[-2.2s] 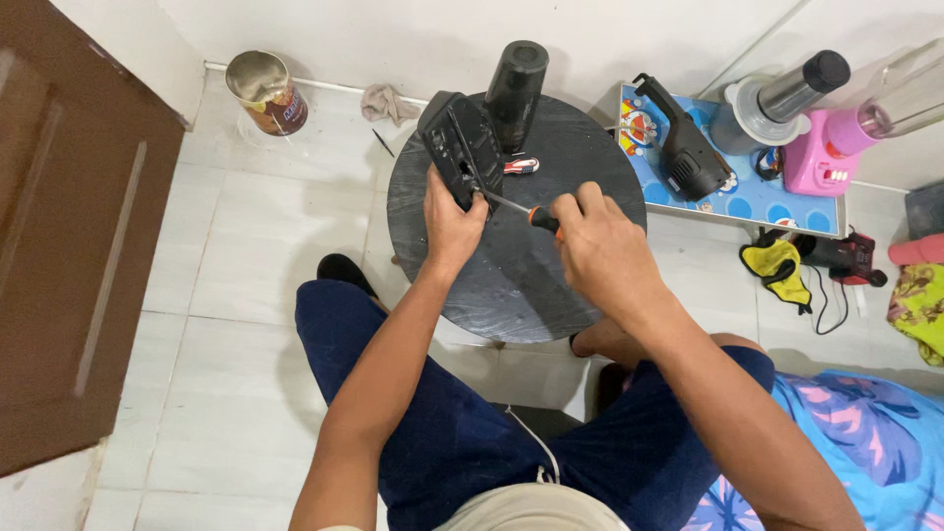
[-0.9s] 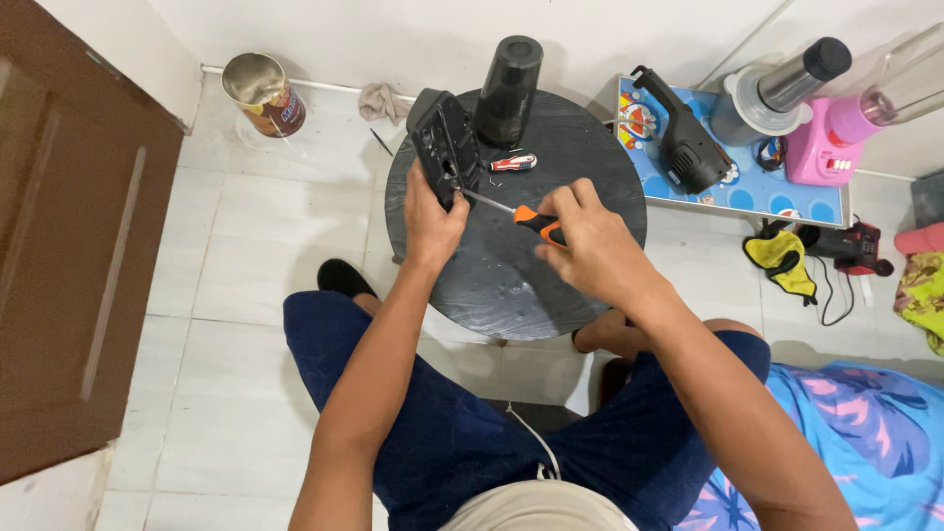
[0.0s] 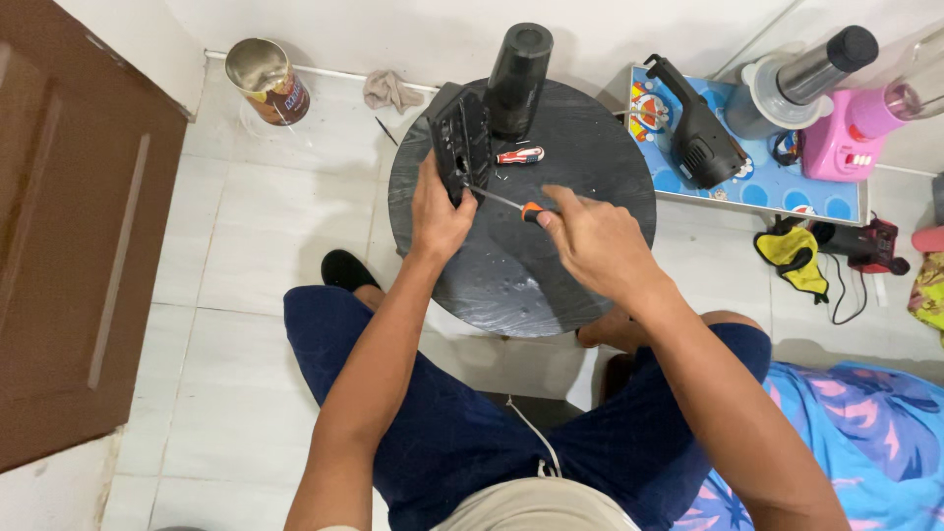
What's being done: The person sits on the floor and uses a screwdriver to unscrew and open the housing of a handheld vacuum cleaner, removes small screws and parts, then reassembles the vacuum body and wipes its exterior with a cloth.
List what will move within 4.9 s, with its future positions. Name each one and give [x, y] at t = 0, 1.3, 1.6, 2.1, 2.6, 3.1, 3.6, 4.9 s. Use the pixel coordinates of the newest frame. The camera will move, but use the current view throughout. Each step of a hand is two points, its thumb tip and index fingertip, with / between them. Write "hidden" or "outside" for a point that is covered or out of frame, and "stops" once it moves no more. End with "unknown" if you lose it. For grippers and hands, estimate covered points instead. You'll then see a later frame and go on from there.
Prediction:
black vacuum floor nozzle: [460, 142] [456, 144] [458, 135] [464, 127] [469, 122] [415, 132] [427, 170] [453, 183]
long orange and black screwdriver: [525, 209] [517, 211] [519, 208] [523, 199] [530, 201] [551, 207] [548, 209] [524, 212]
left hand: [464, 189]/[438, 142] [457, 190]/[430, 137] [455, 184]/[429, 130] [461, 181]/[435, 120] [462, 177]/[441, 120] [421, 172]/[404, 132] [405, 168]/[378, 130] [444, 173]/[448, 173]
right hand: [543, 220]/[549, 195] [533, 230]/[537, 208] [515, 236]/[531, 198] [518, 218]/[538, 178] [525, 200]/[531, 212] [553, 209]/[552, 210] [551, 212]/[551, 210] [528, 221]/[522, 206]

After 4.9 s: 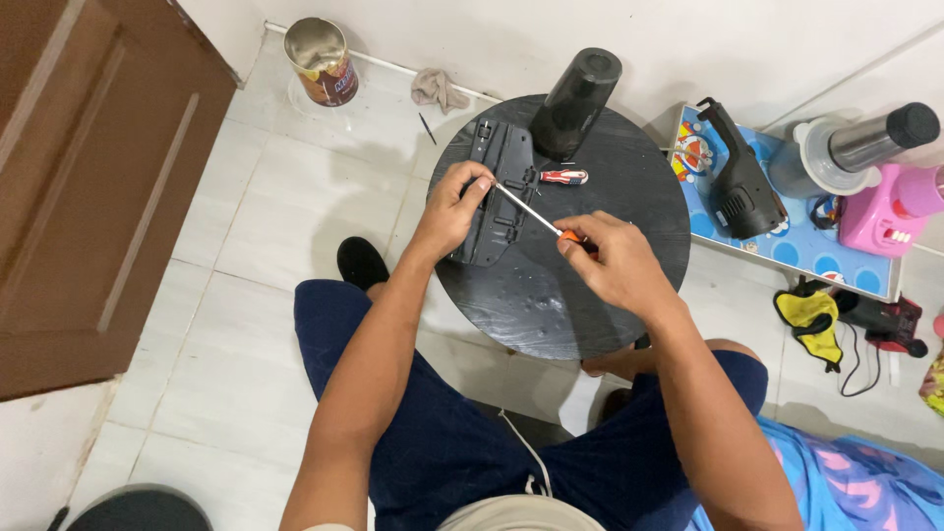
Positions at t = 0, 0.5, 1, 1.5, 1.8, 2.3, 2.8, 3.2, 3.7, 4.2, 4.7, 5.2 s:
black vacuum floor nozzle: [493, 192] [490, 193] [494, 194] [495, 193] [492, 188] [490, 163] [493, 165] [493, 166] [511, 162] [556, 166] [560, 168] [551, 174]
long orange and black screwdriver: [561, 233] [561, 232] [564, 230] [566, 231] [568, 229] [563, 212] [559, 211] [557, 211] [575, 216] [617, 229] [619, 231] [615, 246]
left hand: [485, 181]/[489, 181] [485, 188]/[486, 184] [487, 188]/[488, 186] [488, 186]/[493, 181] [484, 197]/[494, 169] [478, 189]/[462, 127] [482, 191]/[470, 133] [482, 193]/[475, 136] [500, 194]/[497, 138] [541, 198]/[541, 141] [541, 201]/[544, 143] [532, 208]/[537, 149]
right hand: [564, 243]/[559, 227] [564, 245]/[560, 224] [570, 244]/[563, 225] [570, 243]/[577, 229] [575, 240]/[581, 226] [572, 223]/[580, 215] [566, 221]/[576, 211] [563, 217]/[570, 208] [588, 221]/[582, 223] [608, 257]/[633, 220] [625, 239]/[632, 230] [607, 276]/[635, 233]

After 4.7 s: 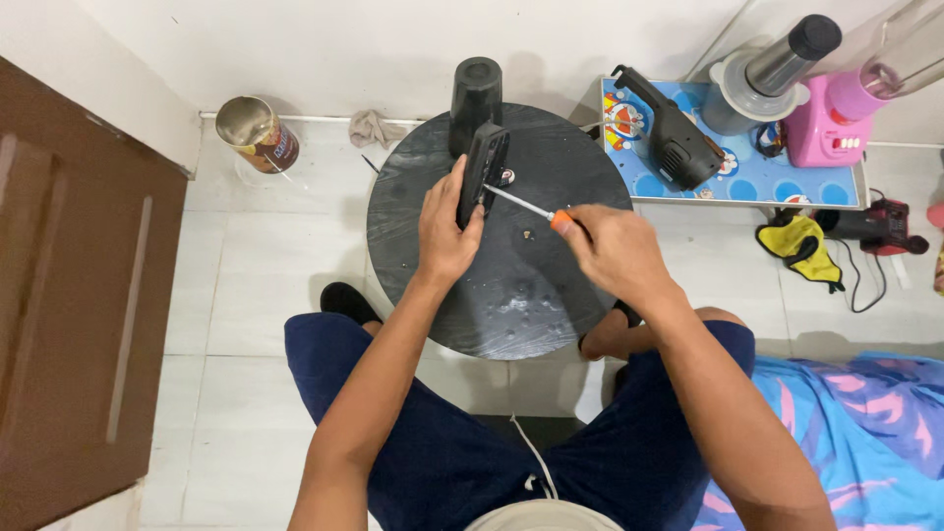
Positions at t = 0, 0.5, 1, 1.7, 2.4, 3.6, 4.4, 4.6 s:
long orange and black screwdriver: [553, 218] [545, 235] [564, 224] [554, 223] [554, 227] [545, 239] [539, 240] [547, 235]
right hand: [560, 224]/[565, 214] [545, 265]/[560, 217] [571, 242]/[582, 220] [561, 240]/[578, 216] [562, 248]/[574, 222] [546, 261]/[558, 227] [541, 244]/[545, 222] [543, 249]/[553, 223]

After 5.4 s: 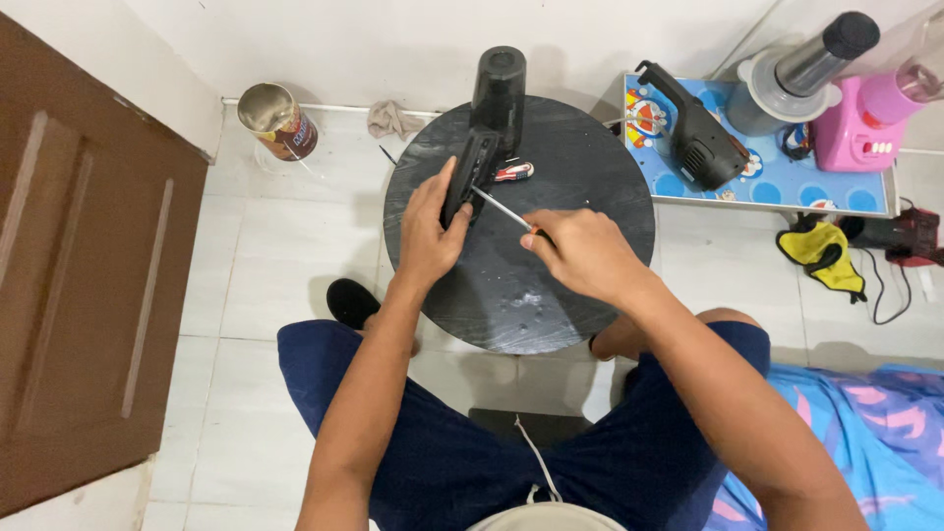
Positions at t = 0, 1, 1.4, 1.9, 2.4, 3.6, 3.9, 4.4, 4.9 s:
black vacuum floor nozzle: [470, 178] [416, 206] [427, 202] [432, 192] [451, 188] [464, 183] [468, 185] [474, 187] [446, 190]
long orange and black screwdriver: [533, 230] [551, 222] [545, 220] [547, 219] [530, 222] [545, 225] stops
left hand: [465, 208]/[452, 158] [425, 211]/[397, 189] [416, 213]/[375, 166] [424, 201]/[438, 185] [464, 201]/[459, 186] [473, 214]/[469, 206] [473, 219]/[468, 211] [470, 229]/[468, 221] [449, 218]/[447, 195]
right hand: [527, 238]/[526, 225] [562, 235]/[559, 216] [553, 231]/[550, 215] [561, 235]/[558, 210] [544, 240]/[538, 212] [567, 242]/[551, 218] [567, 243]/[550, 220] [567, 245]/[544, 225] [570, 241]/[549, 217]

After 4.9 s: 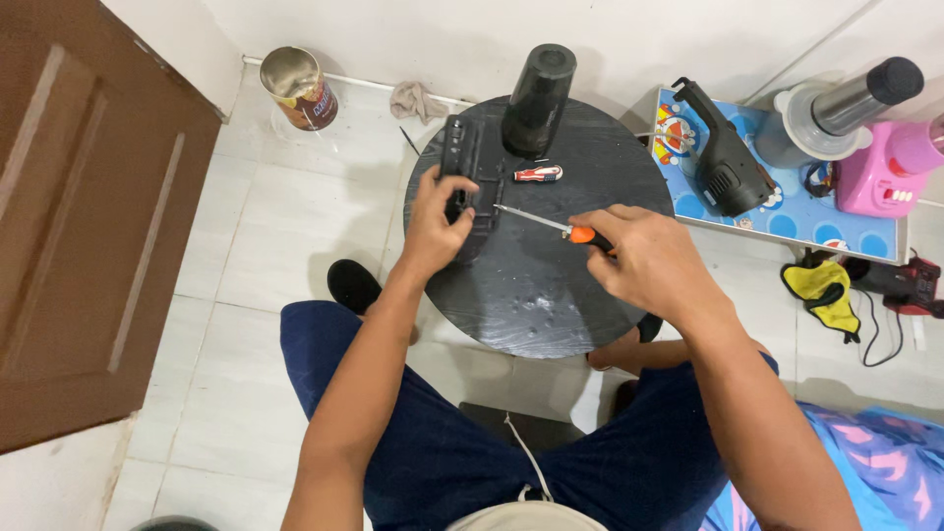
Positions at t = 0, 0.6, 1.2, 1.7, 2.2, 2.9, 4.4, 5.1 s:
black vacuum floor nozzle: [470, 183] [444, 174] [449, 176] [456, 174] [454, 183] [443, 190] [455, 190] [459, 181]
long orange and black screwdriver: [569, 230] [550, 236] [540, 233] [534, 231] [544, 226] [543, 225] [543, 229] [546, 220]
left hand: [470, 212]/[471, 188] [450, 199]/[399, 133] [459, 202]/[415, 140] [468, 203]/[445, 161] [470, 206]/[446, 177] [465, 209]/[446, 185] [469, 212]/[447, 175] [471, 203]/[445, 166]
right hand: [595, 252]/[577, 225] [571, 256]/[563, 240] [563, 257]/[556, 237] [538, 257]/[550, 231] [553, 248]/[563, 220] [562, 252]/[567, 220] [564, 254]/[564, 226] [562, 242]/[572, 218]

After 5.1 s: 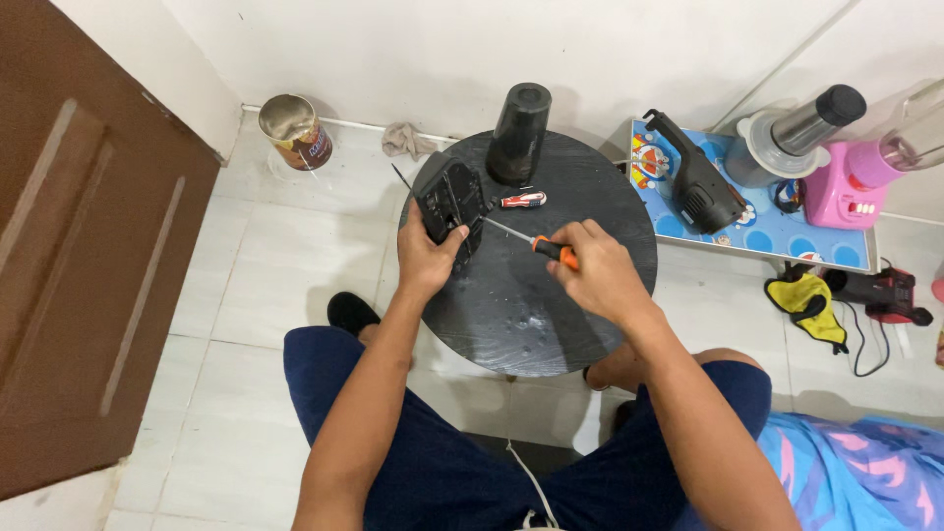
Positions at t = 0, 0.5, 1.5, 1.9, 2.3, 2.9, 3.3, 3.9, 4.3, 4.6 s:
black vacuum floor nozzle: [450, 209] [445, 205] [450, 212] [437, 217] [425, 218] [429, 225] stops
long orange and black screwdriver: [534, 242] [527, 243] [531, 254] [554, 257] [554, 258] [516, 232] [500, 232] [506, 235] [509, 234] [513, 230]
left hand: [462, 230]/[436, 196] [457, 225]/[433, 194] [458, 232]/[423, 191] [443, 219]/[415, 190] [412, 202]/[387, 163] [415, 212]/[422, 188] [431, 211]/[426, 193] [430, 212]/[431, 202] [432, 210]/[435, 200] [436, 213]/[440, 202]
right hand: [551, 262]/[558, 239] [543, 245]/[538, 240] [544, 265]/[547, 254] [564, 267]/[571, 261] [561, 267]/[570, 260] [536, 248]/[537, 233] [518, 246]/[520, 232] [525, 251]/[525, 230] [528, 250]/[528, 230] [532, 251]/[531, 224]

